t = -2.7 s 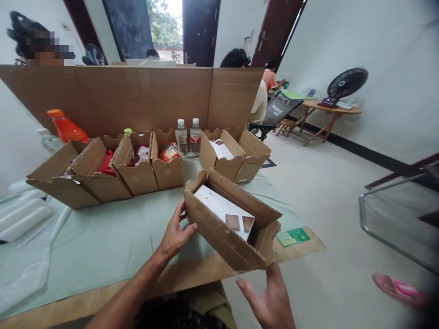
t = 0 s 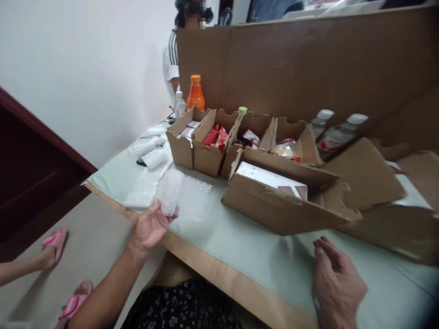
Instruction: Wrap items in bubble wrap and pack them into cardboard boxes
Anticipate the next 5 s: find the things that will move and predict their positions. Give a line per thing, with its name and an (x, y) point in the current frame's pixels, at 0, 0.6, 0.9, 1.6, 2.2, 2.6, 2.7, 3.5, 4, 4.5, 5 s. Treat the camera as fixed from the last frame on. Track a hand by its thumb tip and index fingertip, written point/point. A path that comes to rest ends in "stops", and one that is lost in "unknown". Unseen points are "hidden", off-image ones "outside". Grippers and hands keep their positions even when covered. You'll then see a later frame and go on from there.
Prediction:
clear bubble wrap strip: (184, 195) (305, 280) (280, 263) (303, 312) (262, 248) (272, 246) (268, 244) (265, 254) (246, 257) (199, 239) (191, 230)
left hand: (160, 198)/(163, 201) (205, 239)/(207, 228) (216, 248)/(205, 212) (214, 240)/(215, 235) (199, 212)/(197, 192) (215, 229)/(222, 220) (216, 234)/(223, 224) (200, 220)/(199, 217) (189, 195)/(192, 182) (197, 195)/(201, 182) (163, 261)/(159, 255)
right hand: (320, 251)/(316, 246) (280, 271)/(273, 256) (293, 288)/(281, 276) outside (310, 263)/(312, 256) (256, 249)/(255, 234) (238, 246)/(237, 230) (310, 268)/(310, 266) (275, 301)/(278, 273) (195, 328)/(183, 308) (207, 287)/(191, 268)

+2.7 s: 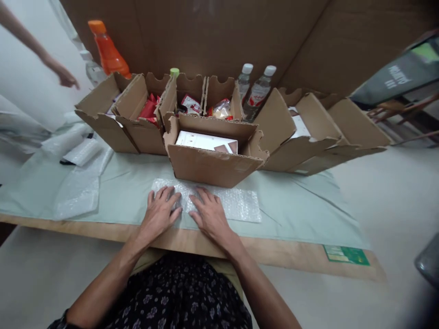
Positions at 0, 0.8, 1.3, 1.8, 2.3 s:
clear bubble wrap strip: (207, 199) (206, 202) (186, 210) (150, 212) (150, 209)
left hand: (176, 207)/(181, 196) (158, 200)/(157, 198) (138, 180)/(139, 166) (147, 177)/(148, 163) (124, 254)/(122, 249)
right hand: (197, 209)/(194, 196) (250, 203)/(251, 201) (226, 237)/(227, 216) (166, 290)/(153, 281) (173, 254)/(155, 246)

